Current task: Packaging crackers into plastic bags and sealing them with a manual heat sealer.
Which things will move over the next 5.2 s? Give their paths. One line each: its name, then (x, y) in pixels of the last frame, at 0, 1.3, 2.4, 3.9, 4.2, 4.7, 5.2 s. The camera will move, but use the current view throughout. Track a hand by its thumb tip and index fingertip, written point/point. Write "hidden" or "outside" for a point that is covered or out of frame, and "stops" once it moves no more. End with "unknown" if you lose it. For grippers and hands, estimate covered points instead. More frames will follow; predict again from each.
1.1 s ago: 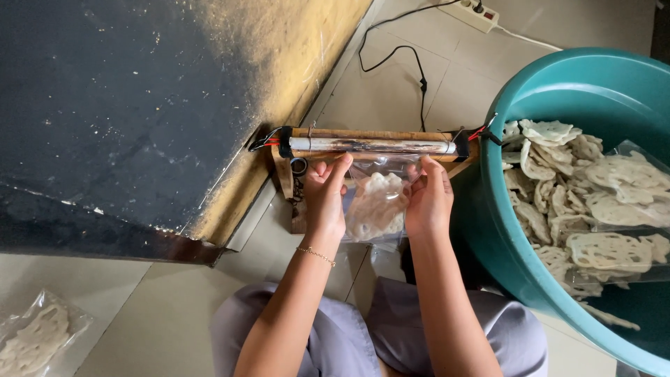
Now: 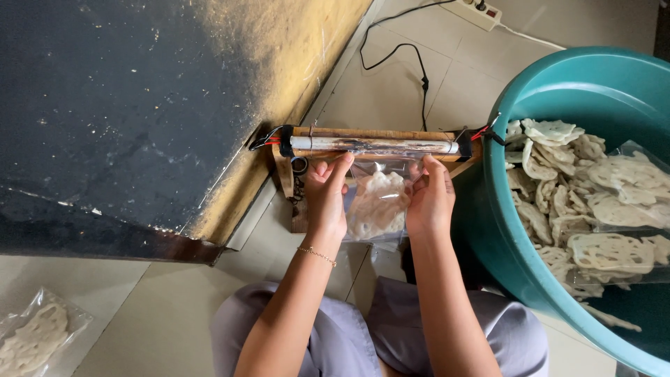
clear plastic bag of crackers: (377, 200) (375, 200) (374, 200) (385, 220) (403, 270) (402, 302) (399, 316)
left hand: (351, 154)/(322, 172) (348, 154)/(319, 171) (347, 153)/(319, 171) (355, 182)/(326, 198) (380, 267)/(348, 271) (382, 310)/(361, 303) (379, 322)/(353, 338)
right hand: (429, 157)/(429, 160) (425, 158)/(426, 161) (424, 157)/(424, 161) (445, 191)/(443, 195) (474, 267)/(469, 263) (438, 271)/(441, 293) (481, 270)/(472, 293)

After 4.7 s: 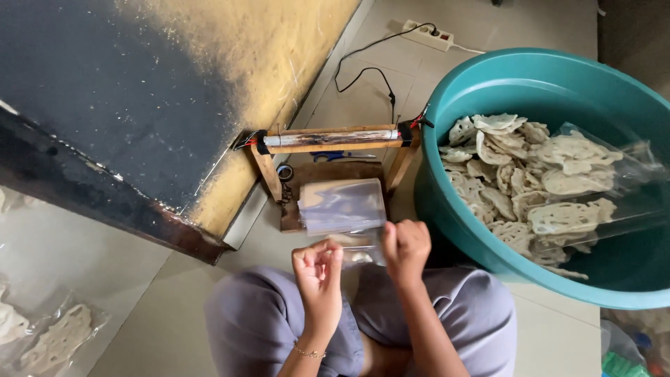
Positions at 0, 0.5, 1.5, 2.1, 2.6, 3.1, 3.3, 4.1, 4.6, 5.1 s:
clear plastic bag of crackers: (358, 250) (354, 258) (373, 257) (377, 259) (381, 238) hidden hidden hidden hidden hidden
clear plastic bag of crackers: (581, 153) (581, 153) (581, 153) (581, 153) (581, 153) (581, 153) (581, 153) (423, 226) (380, 259) (410, 244)
left hand: (340, 255)/(324, 252) (337, 263)/(317, 278) (374, 260)/(359, 236) (381, 268)/(362, 236) (372, 270)/(364, 240) (121, 234)/(134, 199) (178, 252)/(197, 217) (382, 254)/(375, 212) (346, 248)/(336, 247) (391, 275)/(367, 249)
right hand: (387, 225)/(392, 243) (427, 225)/(423, 245) (380, 265)/(390, 231) (389, 262)/(395, 236) (385, 273)/(398, 226) (612, 239)/(606, 199) (645, 167)/(639, 158) (526, 296)/(497, 261) (466, 323)/(455, 270) (447, 276)/(447, 262)

